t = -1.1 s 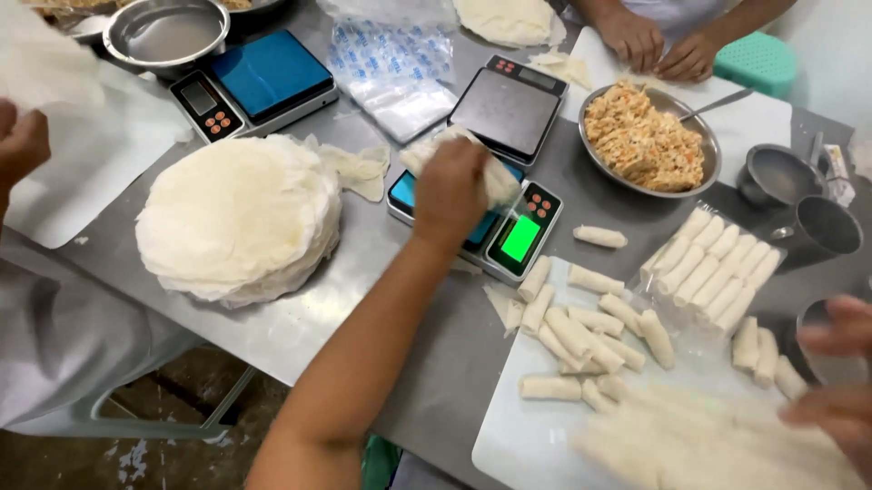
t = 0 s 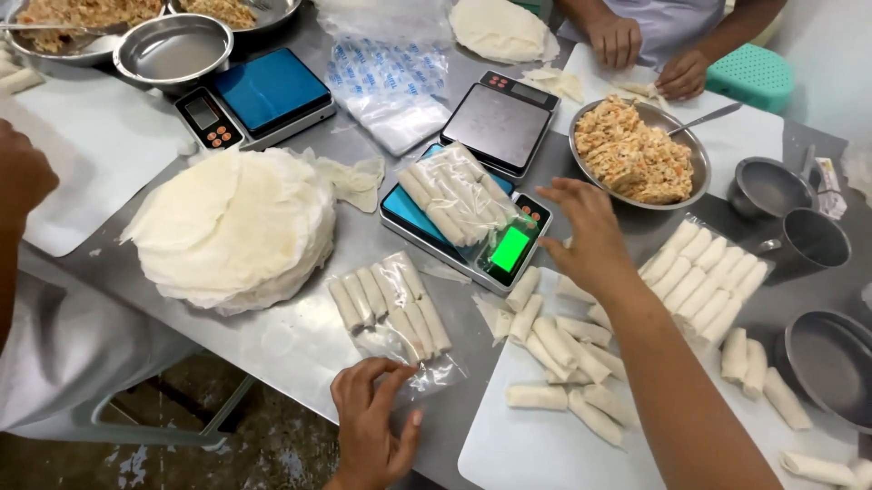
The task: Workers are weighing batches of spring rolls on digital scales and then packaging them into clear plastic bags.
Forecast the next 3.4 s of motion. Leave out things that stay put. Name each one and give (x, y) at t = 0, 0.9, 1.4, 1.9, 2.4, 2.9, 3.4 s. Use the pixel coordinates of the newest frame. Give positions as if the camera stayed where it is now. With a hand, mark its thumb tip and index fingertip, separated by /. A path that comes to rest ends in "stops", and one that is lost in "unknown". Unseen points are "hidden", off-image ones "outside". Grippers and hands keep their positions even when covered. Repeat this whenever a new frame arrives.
full clear bag of spring rolls: (458, 195) (600, 323) (713, 325) (643, 301) (447, 425) (477, 456) (479, 461)
left hand: (419, 406)/(417, 369) (414, 396)/(423, 388) (409, 407)/(421, 382) (410, 396)/(414, 372) (370, 381)/(455, 362) (388, 409)/(489, 400) (394, 405)/(493, 397)
right hand: (541, 241)/(539, 191) (640, 251)/(625, 251) (818, 273)/(801, 280) (712, 243)/(703, 253) (557, 422)/(570, 401) (546, 451)/(541, 417) (549, 463)/(545, 427)

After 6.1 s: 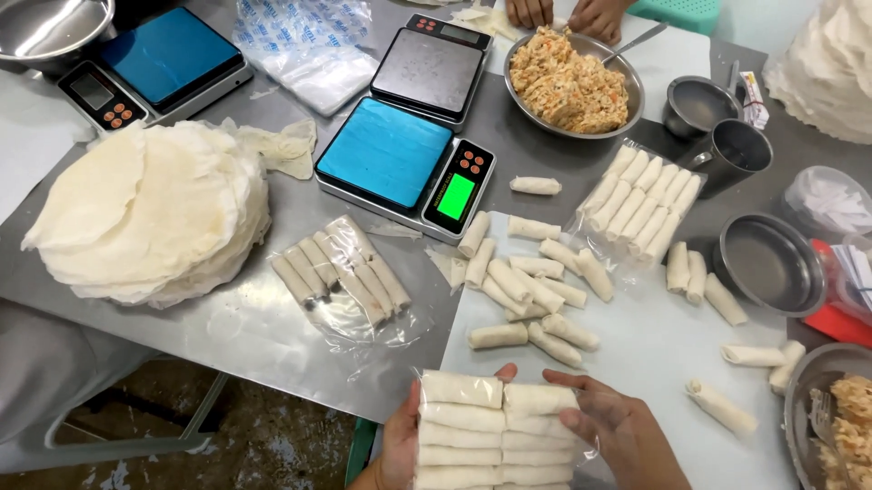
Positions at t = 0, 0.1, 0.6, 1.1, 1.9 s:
full clear bag of spring rolls: (497, 436) (494, 439) (473, 430) (441, 417) (545, 404)
left hand: (416, 378)/(512, 369) (415, 379)/(509, 369) (390, 370)/(485, 360) (353, 359)/(431, 351) (327, 330)/(303, 295)
right hand: (560, 414)/(540, 407) (559, 407)/(540, 407) (535, 407)/(537, 385) (542, 376)/(539, 378) (640, 388)/(607, 388)

